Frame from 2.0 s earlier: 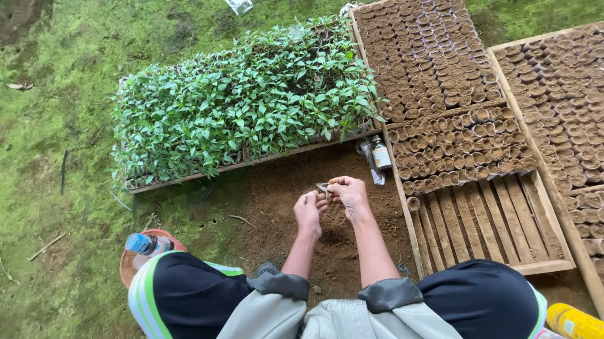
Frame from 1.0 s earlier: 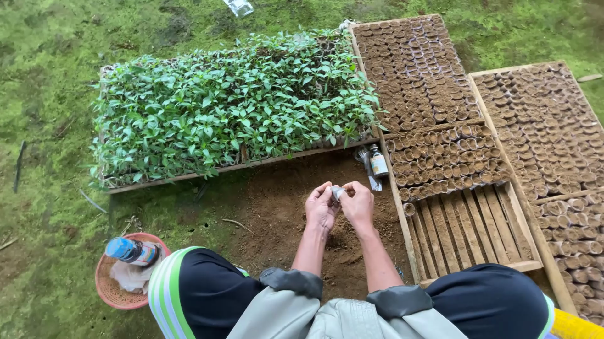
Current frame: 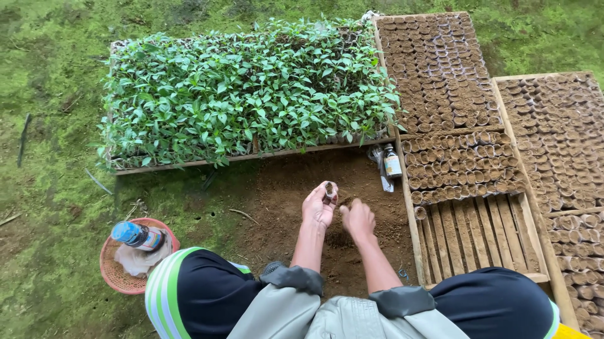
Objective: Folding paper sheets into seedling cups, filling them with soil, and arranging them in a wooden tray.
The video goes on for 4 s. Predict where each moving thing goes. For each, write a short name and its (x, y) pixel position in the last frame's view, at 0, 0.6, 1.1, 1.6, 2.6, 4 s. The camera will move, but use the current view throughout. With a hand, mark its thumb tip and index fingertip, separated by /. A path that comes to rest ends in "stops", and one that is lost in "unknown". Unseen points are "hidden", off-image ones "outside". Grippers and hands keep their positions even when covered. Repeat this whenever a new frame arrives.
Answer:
right hand: (342, 208)/(350, 209) (344, 195)/(344, 190) (346, 186)/(343, 179) (348, 188)/(345, 181) (346, 189)/(348, 185) (346, 182)/(346, 175)

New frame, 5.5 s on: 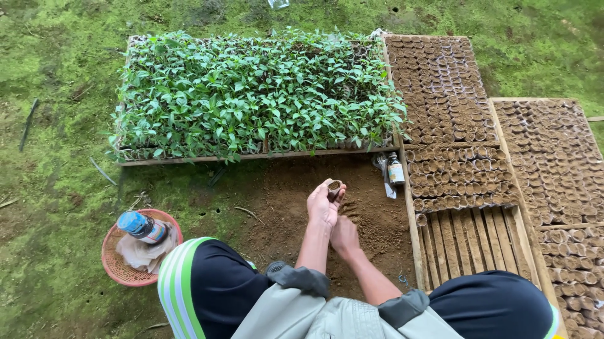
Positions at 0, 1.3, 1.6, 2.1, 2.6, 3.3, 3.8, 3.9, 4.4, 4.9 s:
small paper seedling cup: (334, 189) (339, 184) (339, 184) (331, 187) (335, 190) (343, 189) (353, 184) (355, 182) (356, 184) (370, 190)
left hand: (323, 184)/(329, 180) (327, 180)/(328, 175) (325, 181)/(327, 175) (321, 182)/(324, 177) (322, 184)/(324, 180) (333, 183)/(335, 178) (345, 180)/(348, 175) (346, 178)/(350, 173) (346, 178)/(348, 172) (363, 186)/(366, 178)
right hand: (329, 225)/(331, 229) (352, 188)/(342, 177) (346, 207)/(339, 198) (330, 228)/(331, 222) (353, 189)/(354, 182) (346, 187)/(346, 181) (354, 183)/(355, 179) (356, 179)/(358, 176) (357, 182)/(362, 180) (382, 190)/(381, 186)

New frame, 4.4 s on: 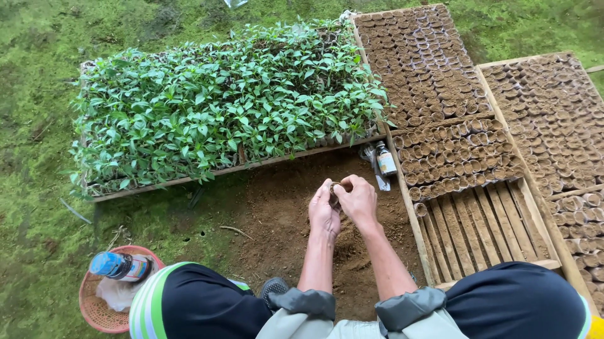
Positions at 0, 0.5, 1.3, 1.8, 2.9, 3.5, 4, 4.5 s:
small paper seedling cup: (336, 190) (352, 194) (437, 208) (437, 208) (427, 209) stops
left hand: (325, 185)/(327, 178) (344, 191)/(347, 181) (394, 198)/(392, 192) (387, 207)/(385, 199) (345, 194)/(352, 205) (306, 211)/(305, 208) (305, 205)/(310, 208) (316, 206)/(316, 204)
right hand: (335, 189)/(341, 186) (363, 193)/(362, 189) (439, 208)/(439, 203) (435, 203)/(438, 202) (375, 190)/(375, 198) (314, 218)/(315, 198) (323, 217)/(324, 214) (346, 204)/(348, 203)

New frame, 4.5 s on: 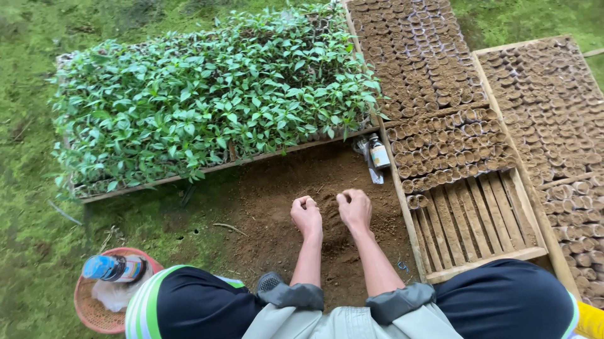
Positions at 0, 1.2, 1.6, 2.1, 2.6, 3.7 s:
left hand: (310, 201)/(310, 199) (340, 189)/(332, 182) (338, 190)/(331, 181) (339, 191)/(332, 185) (333, 190)/(326, 187) (340, 207)/(340, 211)
right hand: (340, 198)/(342, 196) (354, 191)/(355, 190) (352, 189)/(351, 189) (353, 186)/(352, 188) (345, 194)/(345, 193) (355, 193)/(352, 192)

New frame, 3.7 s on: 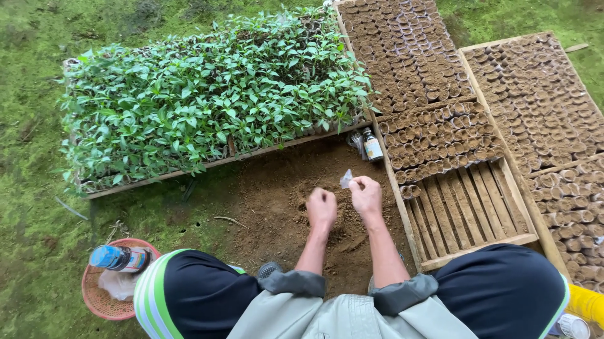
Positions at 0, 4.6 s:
small paper seedling cup: (346, 179) (345, 166)
right hand: (350, 185)/(347, 184) (349, 170)/(346, 171)

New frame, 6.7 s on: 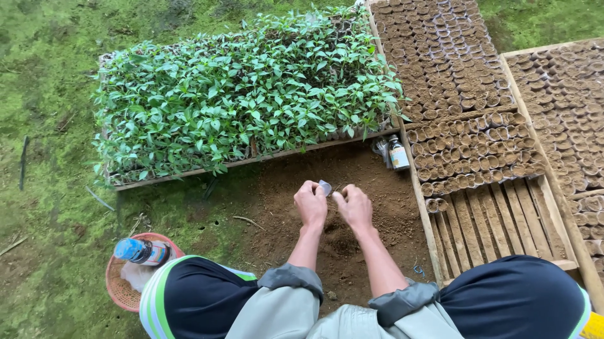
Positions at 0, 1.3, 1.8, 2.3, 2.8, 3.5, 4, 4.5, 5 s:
small paper seedling cup: (325, 187) (336, 193) (337, 190) (338, 190) (338, 190) (343, 194) (334, 188) stops
left hand: (321, 190)/(323, 191) (333, 196)/(335, 197) (336, 194)/(338, 196) (336, 193)/(338, 193) (335, 192)/(337, 191) (335, 189)/(337, 184) (323, 187)/(327, 181) (321, 185)/(325, 178) (324, 182)/(327, 175)
right hand: (332, 197)/(341, 197) (341, 195)/(342, 193) (346, 192)/(343, 185) (349, 194)/(345, 185) (342, 194)/(343, 189) (345, 194)/(349, 194) (337, 227)/(351, 218) (352, 192)/(351, 188) (347, 181)/(343, 174)

